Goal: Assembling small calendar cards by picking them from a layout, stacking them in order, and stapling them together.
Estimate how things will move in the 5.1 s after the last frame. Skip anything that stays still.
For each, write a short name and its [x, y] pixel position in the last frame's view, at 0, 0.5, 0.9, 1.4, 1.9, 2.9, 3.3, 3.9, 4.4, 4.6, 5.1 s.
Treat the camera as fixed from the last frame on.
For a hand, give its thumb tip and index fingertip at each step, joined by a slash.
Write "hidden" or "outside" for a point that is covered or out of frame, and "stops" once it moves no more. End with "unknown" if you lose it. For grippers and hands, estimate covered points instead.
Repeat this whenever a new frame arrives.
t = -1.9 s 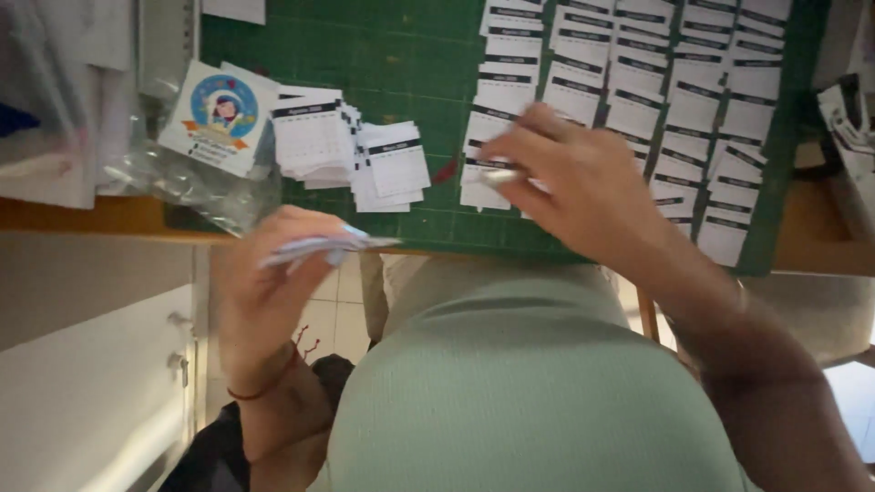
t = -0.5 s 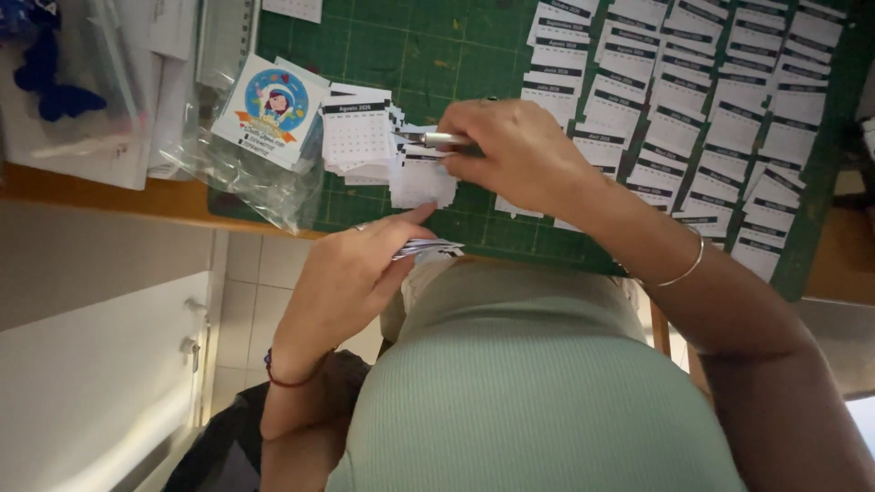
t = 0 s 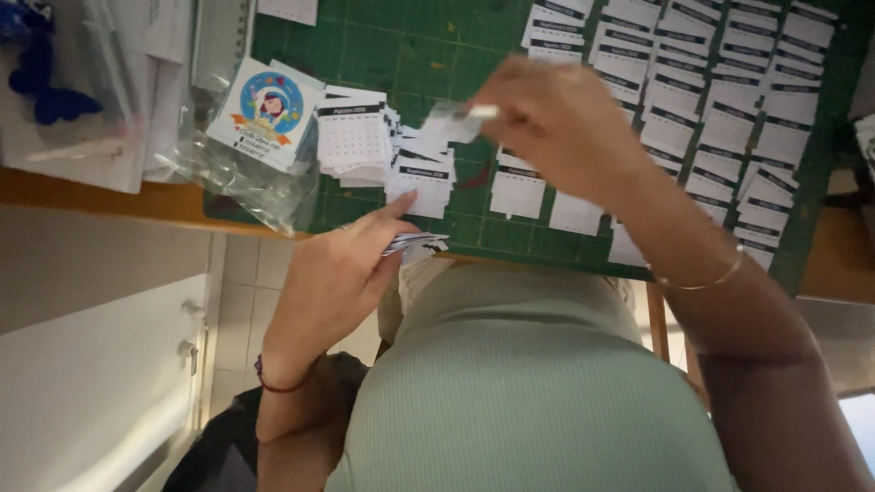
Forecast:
white craft knife: [479, 112] [691, 29] [653, 46] [612, 59] [620, 50] [603, 74] [603, 79] [619, 65] [612, 41] [604, 45] [579, 59]
fanned bunch of calendar cards: [416, 246] [474, 237] [509, 242] [534, 267] [548, 250] [536, 258] [534, 259] [546, 240] [546, 228] stops
small white calendar card with black header: [448, 126] [626, 66] [611, 84] [583, 94] [588, 80] [575, 105] [570, 108] [584, 97] [577, 71] [570, 76] [557, 102]
left hand: [394, 254]/[410, 238] [454, 238]/[489, 226] [500, 237]/[526, 233] [512, 262]/[550, 265] [531, 245]/[557, 247] [519, 255]/[548, 261] [517, 259]/[547, 258] [530, 238]/[556, 242] [533, 226]/[559, 225] stops
right hand: [476, 112]/[465, 111] [661, 56]/[666, 45] [638, 66]/[634, 58] [605, 79]/[603, 79] [609, 64]/[614, 76] [597, 88]/[600, 95] [593, 92]/[611, 106] [611, 80]/[616, 84] [601, 55]/[611, 69] [596, 63]/[604, 78] [578, 78]/[623, 94]

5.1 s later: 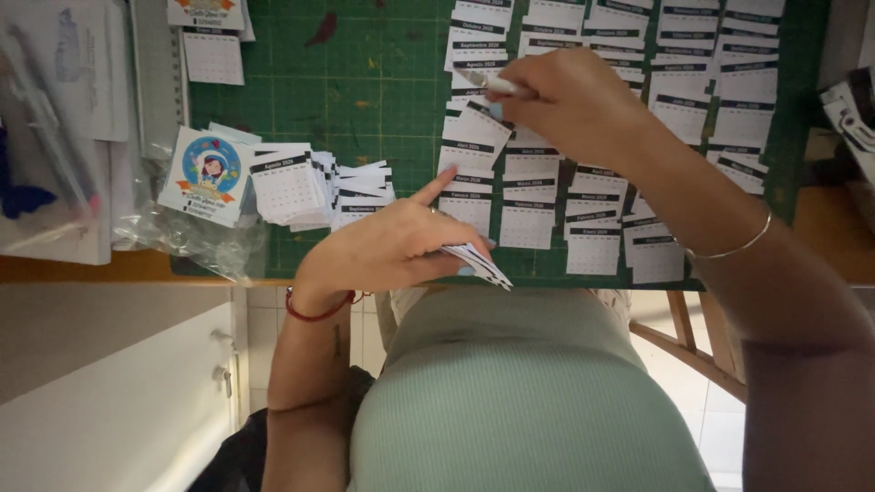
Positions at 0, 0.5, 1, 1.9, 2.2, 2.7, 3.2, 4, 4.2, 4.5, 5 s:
white craft knife: [498, 85] [468, 103] [572, 132] [584, 114] [579, 125] [653, 46] [623, 64] [614, 63] [609, 66] [606, 68] [555, 111]
fanned bunch of calendar cards: [476, 264] [478, 263] [445, 184] [417, 159] [445, 168] [538, 274] [556, 272] [554, 260] stops
small white calendar card with black header: hidden hidden hidden [512, 139] [522, 159] [592, 92] [573, 107] [568, 105] [565, 109] [561, 112] [538, 133]
left hand: [464, 263]/[488, 259] [463, 261]/[487, 260] [458, 197]/[474, 185] [437, 176]/[451, 158] [466, 184]/[476, 159] [518, 273]/[555, 268] [538, 271]/[567, 267] [537, 258]/[563, 259] stops
right hand: [503, 102]/[545, 114] [478, 117]/[476, 95] [549, 148]/[527, 155] [551, 132]/[552, 161] [542, 148]/[528, 123] [630, 76]/[630, 72] [606, 85]/[650, 101] [606, 90]/[639, 101] [600, 91]/[601, 93] [599, 98]/[592, 96] [558, 126]/[593, 139]

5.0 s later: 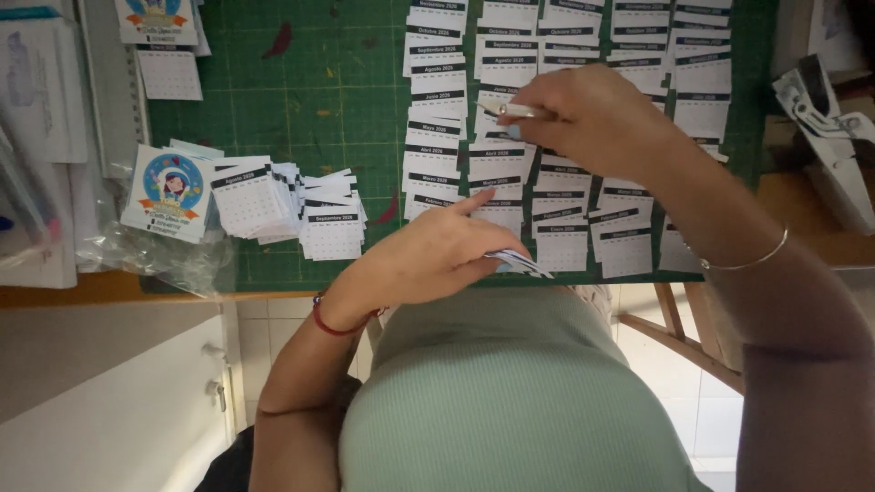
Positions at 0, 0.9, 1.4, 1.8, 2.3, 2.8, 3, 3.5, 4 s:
white craft knife: [514, 111] [610, 131] [570, 256] [573, 262] [588, 132] [552, 70] stops
fanned bunch of calendar cards: [517, 262] [490, 228] [491, 246] [490, 251] [478, 253] [488, 190] [487, 181] stops
left hand: [500, 259]/[523, 259] [489, 240]/[515, 222] [499, 256]/[520, 230] [496, 263]/[514, 242] [464, 260]/[493, 243] [456, 187]/[433, 192] [463, 182]/[444, 189] [457, 179]/[441, 184] [453, 175]/[434, 184]
right hand: [518, 125]/[553, 137] [579, 143]/[586, 164] [553, 253]/[536, 250] [552, 262]/[551, 265] [606, 145]/[595, 146] [582, 62]/[566, 51] [580, 53]/[557, 49] [578, 47]/[554, 51] [571, 56]/[553, 49]

